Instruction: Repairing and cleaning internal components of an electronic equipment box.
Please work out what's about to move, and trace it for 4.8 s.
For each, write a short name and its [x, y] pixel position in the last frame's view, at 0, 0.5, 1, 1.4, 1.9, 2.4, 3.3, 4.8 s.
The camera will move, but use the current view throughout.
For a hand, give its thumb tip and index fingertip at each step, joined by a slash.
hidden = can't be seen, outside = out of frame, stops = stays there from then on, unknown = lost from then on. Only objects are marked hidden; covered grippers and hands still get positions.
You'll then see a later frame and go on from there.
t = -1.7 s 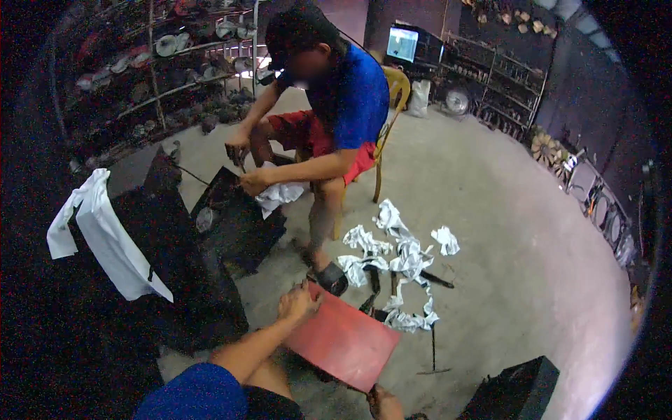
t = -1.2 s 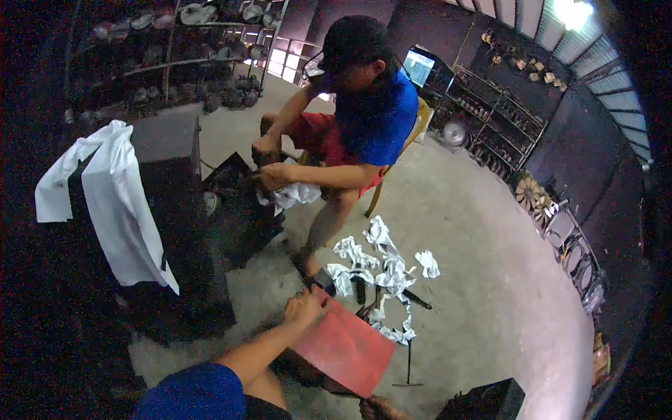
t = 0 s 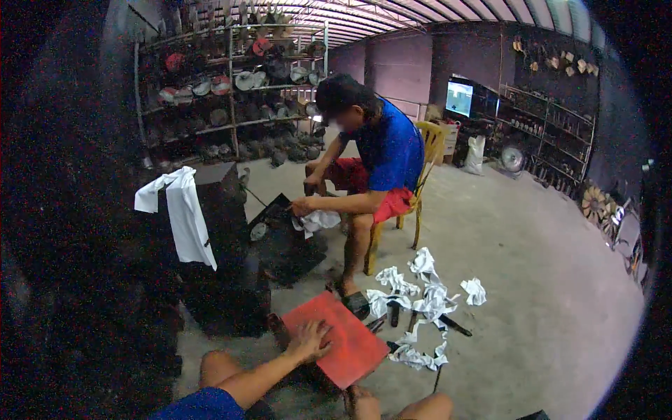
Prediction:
left hand: [331, 344]/[329, 325] [337, 348]/[333, 329] [333, 356]/[326, 335] [338, 361]/[331, 339] [339, 358]/[332, 337] [333, 357]/[330, 338] [334, 352]/[334, 332] [324, 340]/[321, 321]
right hand: [352, 400]/[352, 388] [338, 401]/[338, 397] [341, 413]/[341, 406] [335, 409]/[330, 413] [380, 389]/[372, 390] [374, 380]/[374, 381] [364, 408]/[373, 402] [334, 402]/[333, 402]

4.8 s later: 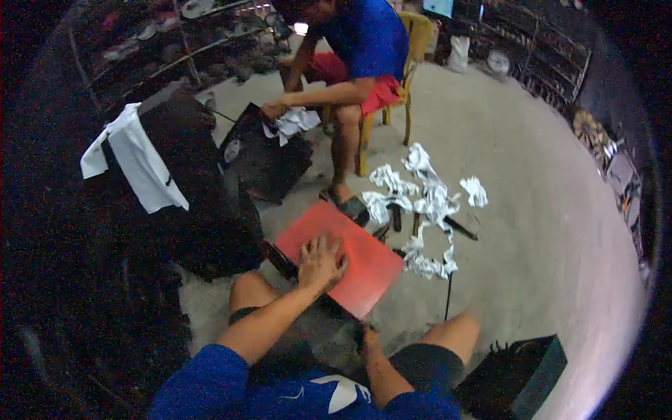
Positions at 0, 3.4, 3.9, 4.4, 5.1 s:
left hand: [344, 259]/[337, 238] [362, 256]/[354, 238] [363, 257]/[355, 237] [357, 255]/[350, 234] [353, 254]/[344, 235]

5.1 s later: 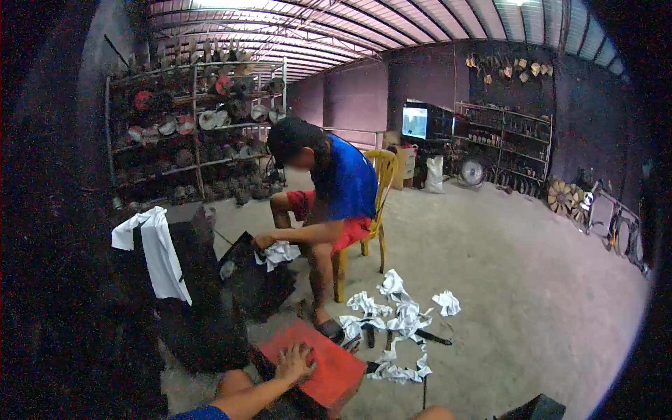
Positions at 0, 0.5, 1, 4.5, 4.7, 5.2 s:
metal T-handle socket wrench: [424, 394] [424, 394] [424, 394] [453, 399] [446, 385] [420, 402]
left hand: [315, 363]/[308, 348] [310, 364]/[303, 347] [305, 361]/[298, 343] [319, 365]/[314, 349] [306, 364]/[300, 349] [399, 397]/[395, 390]

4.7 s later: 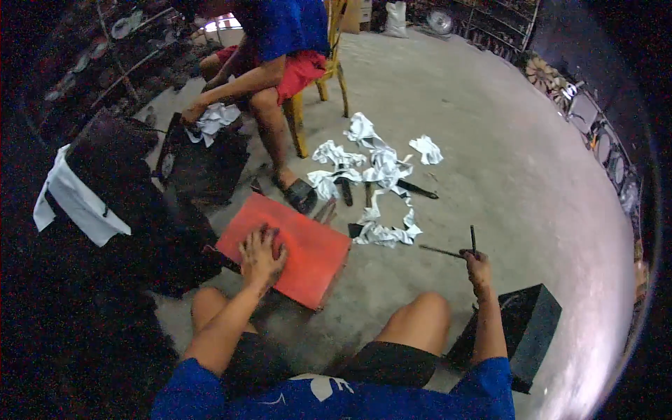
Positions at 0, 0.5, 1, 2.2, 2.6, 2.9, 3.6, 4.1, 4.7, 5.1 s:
metal T-handle socket wrench: [448, 253] [423, 278] [410, 281] [413, 280] [408, 280] [409, 274] [411, 272] [414, 276] [392, 313] [380, 337]
left hand: [283, 248]/[273, 230] [402, 279]/[396, 267] [387, 262]/[391, 263] [387, 260]/[394, 261] [388, 261]/[395, 264] [390, 258]/[397, 260] [393, 255]/[398, 258] [395, 259]/[400, 261] [374, 300]/[381, 303] [358, 324]/[365, 326]
right hand: [467, 255]/[465, 259] [459, 310]/[458, 308] [452, 308]/[453, 297] [461, 294]/[455, 303] [454, 304]/[461, 283] [440, 312]/[459, 284] [456, 286]/[458, 282] [452, 297]/[453, 292] [447, 325]/[441, 322] [435, 352]/[430, 352]

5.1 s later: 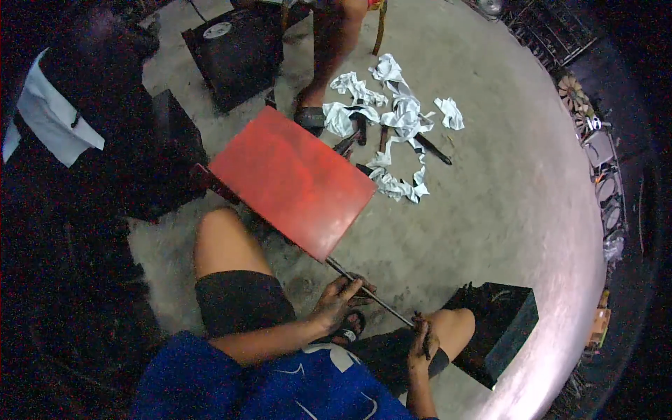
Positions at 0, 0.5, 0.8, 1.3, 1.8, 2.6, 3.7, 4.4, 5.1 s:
metal T-handle socket wrench: [376, 298] [376, 299] [376, 300] [375, 298] [379, 299] [360, 293] [390, 315] [385, 298] [382, 292]
left hand: [358, 282]/[364, 284] [362, 282]/[366, 286] [359, 284]/[364, 286] [356, 282]/[362, 283] [354, 275]/[359, 279] [353, 280]/[356, 279] [377, 298]/[382, 307] [378, 297]/[385, 296] [375, 285]/[381, 286]
right hand: [426, 323]/[419, 320] [430, 322]/[419, 322] [428, 324]/[419, 323] [419, 329]/[421, 323] [439, 315]/[449, 315] [411, 326]/[418, 312] [438, 327]/[428, 334] [417, 321]/[415, 320] [421, 320]/[422, 312]

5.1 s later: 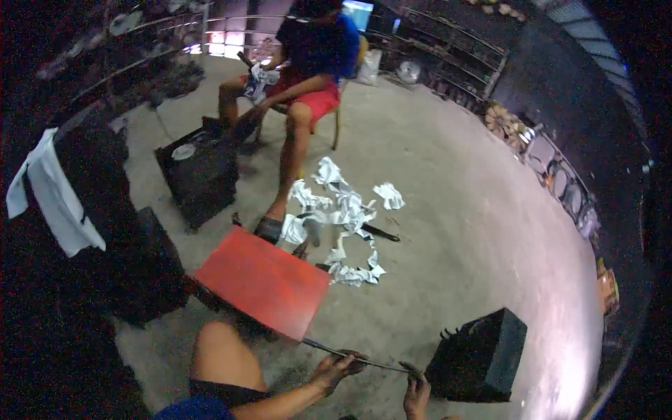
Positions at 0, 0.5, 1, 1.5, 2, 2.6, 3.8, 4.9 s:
metal T-handle socket wrench: [362, 360] [358, 355] [357, 355] [360, 356] [360, 359] [362, 359] [375, 366] [354, 330]
left hand: [354, 356]/[360, 356] [341, 348]/[345, 350] [346, 349]/[351, 351] [343, 347]/[349, 351] [343, 350]/[353, 354] [345, 351]/[354, 353] [361, 362]/[365, 364] [342, 320]/[345, 323]
right hand: [409, 372]/[408, 366] [405, 367]/[402, 363] [400, 376]/[408, 357] [409, 370]/[407, 369] [417, 369]/[407, 372] [418, 356]/[407, 372] [420, 384]/[415, 390] [390, 346]/[390, 345]

